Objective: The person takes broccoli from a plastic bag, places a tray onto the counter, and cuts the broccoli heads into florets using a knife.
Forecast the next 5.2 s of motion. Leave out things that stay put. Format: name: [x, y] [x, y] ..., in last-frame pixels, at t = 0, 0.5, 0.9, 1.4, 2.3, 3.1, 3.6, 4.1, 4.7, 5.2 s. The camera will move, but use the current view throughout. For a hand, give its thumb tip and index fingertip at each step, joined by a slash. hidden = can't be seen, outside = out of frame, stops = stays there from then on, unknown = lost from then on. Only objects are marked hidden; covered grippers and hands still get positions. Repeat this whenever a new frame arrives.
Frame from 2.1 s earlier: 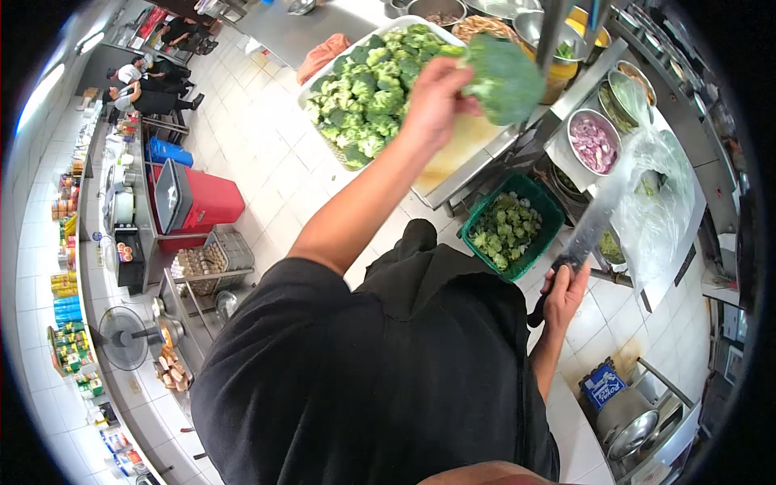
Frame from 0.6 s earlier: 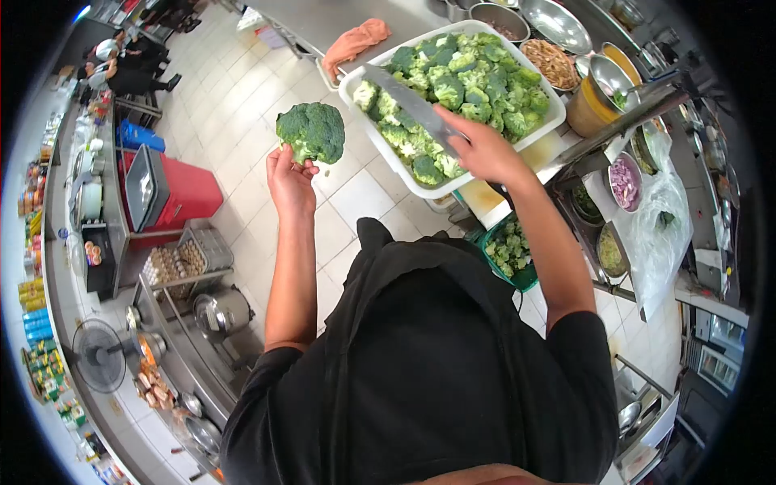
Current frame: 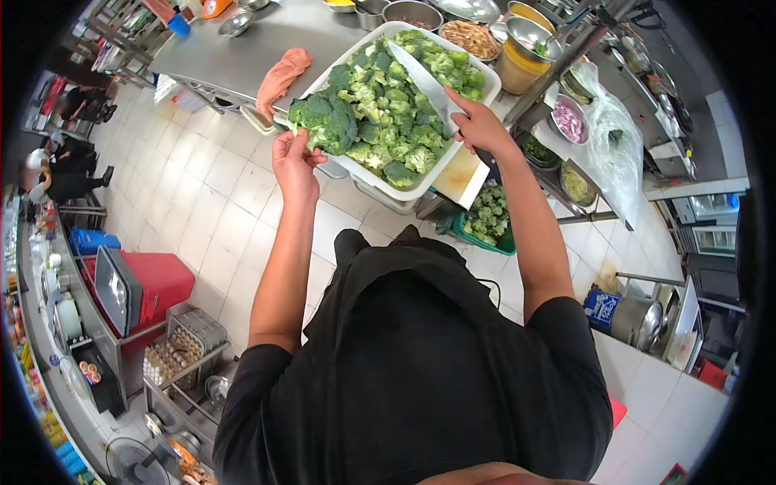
broccoli head: [324, 122] [336, 124] [343, 116] [343, 118] [355, 111] [360, 112] [356, 106] [363, 105] [368, 117] [371, 120]
large knife with black handle: [438, 97] [449, 89] [457, 87] [436, 94] [422, 171] [413, 165] [433, 171] [457, 153] [433, 147] [433, 142]
left hand: [301, 129]/[298, 133] [318, 131]/[313, 134] [325, 116]/[319, 123] [326, 116]/[321, 128] [358, 129]/[342, 130] [361, 130]/[343, 128] [363, 127]/[345, 118] [357, 122]/[342, 110] [366, 127]/[353, 111] [366, 128]/[357, 112]
right hand: [455, 116]/[445, 90] [461, 105]/[452, 76] [461, 94]/[450, 70] [450, 115]/[438, 87] [477, 222]/[449, 183] [459, 211]/[431, 171] [472, 209]/[449, 164] [499, 203]/[480, 162] [489, 198]/[460, 161] [494, 189]/[458, 148]

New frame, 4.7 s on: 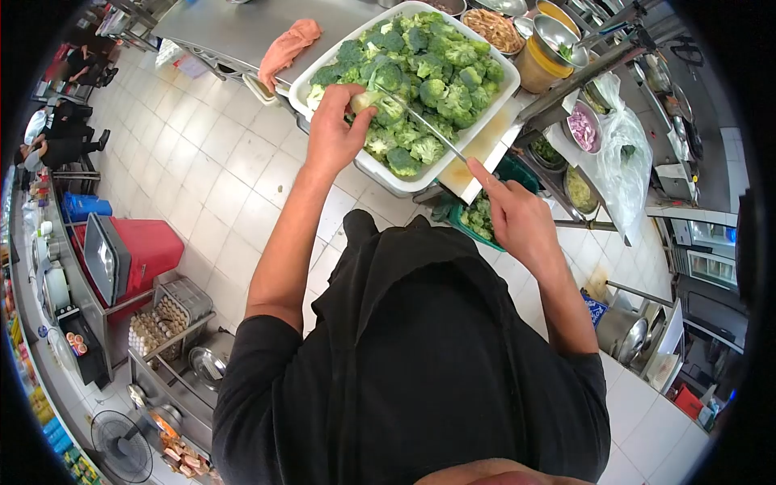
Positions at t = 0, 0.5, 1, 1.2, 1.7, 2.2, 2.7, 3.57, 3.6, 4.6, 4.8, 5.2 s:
broccoli head: [377, 101] [380, 104] [389, 107] [399, 116] [381, 96] [384, 93] [356, 96] [353, 94] [354, 95] [354, 83] stops
large knife with black handle: [446, 143] [447, 138] [455, 137] [465, 139] [446, 149] [491, 146] [529, 150] [497, 144] [497, 144] [496, 143] [490, 141] [527, 167]
left hand: [374, 110]/[362, 93] [374, 111]/[366, 94] [379, 111]/[376, 94] [392, 119]/[391, 103] [377, 103]/[368, 87] [373, 106]/[362, 89] [340, 109]/[331, 99] [341, 113]/[326, 97] [343, 114]/[326, 97] [333, 84]/[327, 82] [337, 90]/[330, 94] [342, 86]/[340, 92]
right hand: [497, 203]/[474, 161] [505, 196]/[473, 147] [518, 191]/[478, 144] [531, 193]/[485, 142] [473, 186]/[453, 145] [503, 175]/[498, 134] [516, 178]/[528, 160] [427, 83]/[438, 76] [421, 79]/[432, 72] [460, 168]/[484, 144] [461, 169]/[479, 146] [508, 200]/[513, 199]

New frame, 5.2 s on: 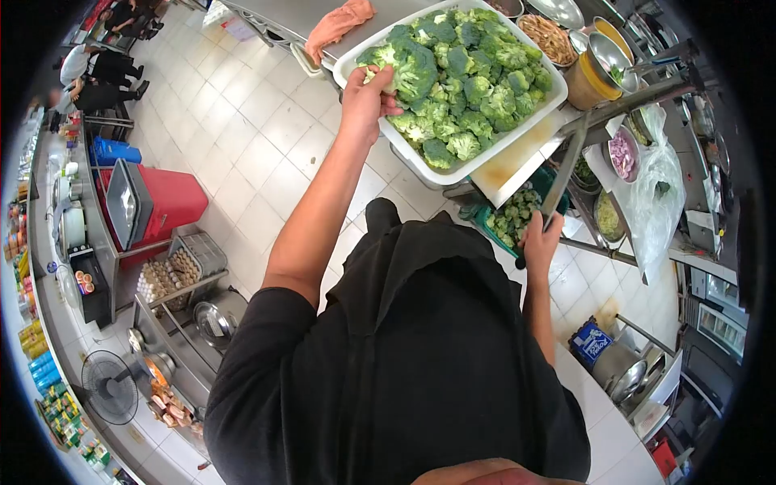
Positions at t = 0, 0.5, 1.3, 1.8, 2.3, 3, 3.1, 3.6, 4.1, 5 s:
broccoli head: [401, 69] [409, 68] [397, 58] [408, 58] [406, 61] [395, 62] [393, 61] [387, 54] [391, 53] [390, 49]
large knife with black handle: [560, 182] [468, 142] [452, 144] [468, 138] [458, 122] [467, 158] [461, 160] [446, 138] [451, 124] [452, 114]
left hand: [388, 69]/[385, 74] [402, 69]/[389, 72] [401, 69]/[388, 68] [407, 75]/[391, 69] [404, 72]/[387, 68] [374, 61]/[385, 68] [371, 62]/[384, 68] [361, 59]/[356, 58] [376, 55]/[369, 52] [377, 57]/[369, 55]
right hand: [536, 212]/[541, 211] [496, 207]/[486, 163] [486, 187]/[478, 145] [500, 199]/[488, 155] [492, 176]/[475, 134] [482, 209]/[480, 167] [479, 210]/[475, 170] [470, 187]/[464, 145] [475, 182]/[460, 135] [470, 172]/[457, 121]

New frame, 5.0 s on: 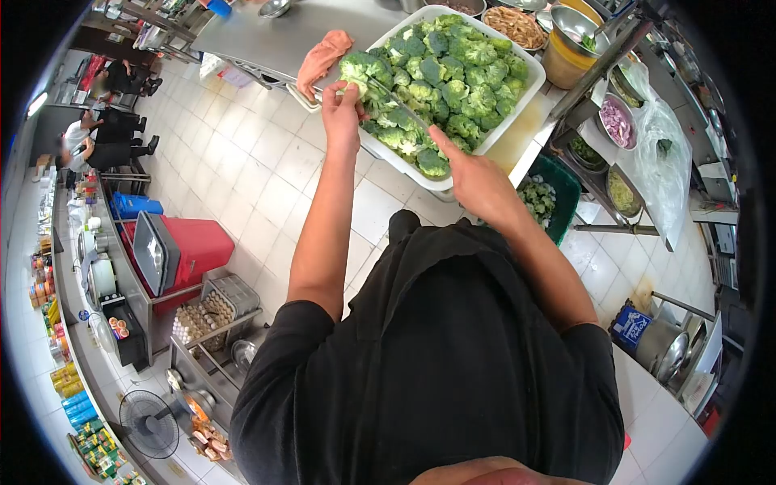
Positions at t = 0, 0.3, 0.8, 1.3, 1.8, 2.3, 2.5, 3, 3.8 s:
broccoli head: [365, 74] [363, 77] [368, 81] [365, 82] [367, 78] [373, 86] [375, 89] [372, 88] [365, 91]
large knife with black handle: [420, 120] [429, 139] [432, 125] [426, 116] [418, 116] [457, 133] [448, 129] [422, 114] [480, 141]
left hand: [354, 84]/[348, 84] [367, 86]/[352, 86] [376, 92]/[355, 90] [373, 97]/[352, 95] [367, 96]/[352, 91] [373, 104]/[355, 93] [374, 108]/[358, 95] [371, 105]/[355, 90] [368, 109]/[350, 99]
right hand: [459, 172]/[436, 127] [456, 174]/[443, 136] [473, 173]/[448, 131] [482, 161]/[445, 124] [468, 162]/[430, 120] [481, 177]/[470, 138] [490, 183]/[468, 141] [480, 164]/[441, 127] [493, 180]/[494, 140]

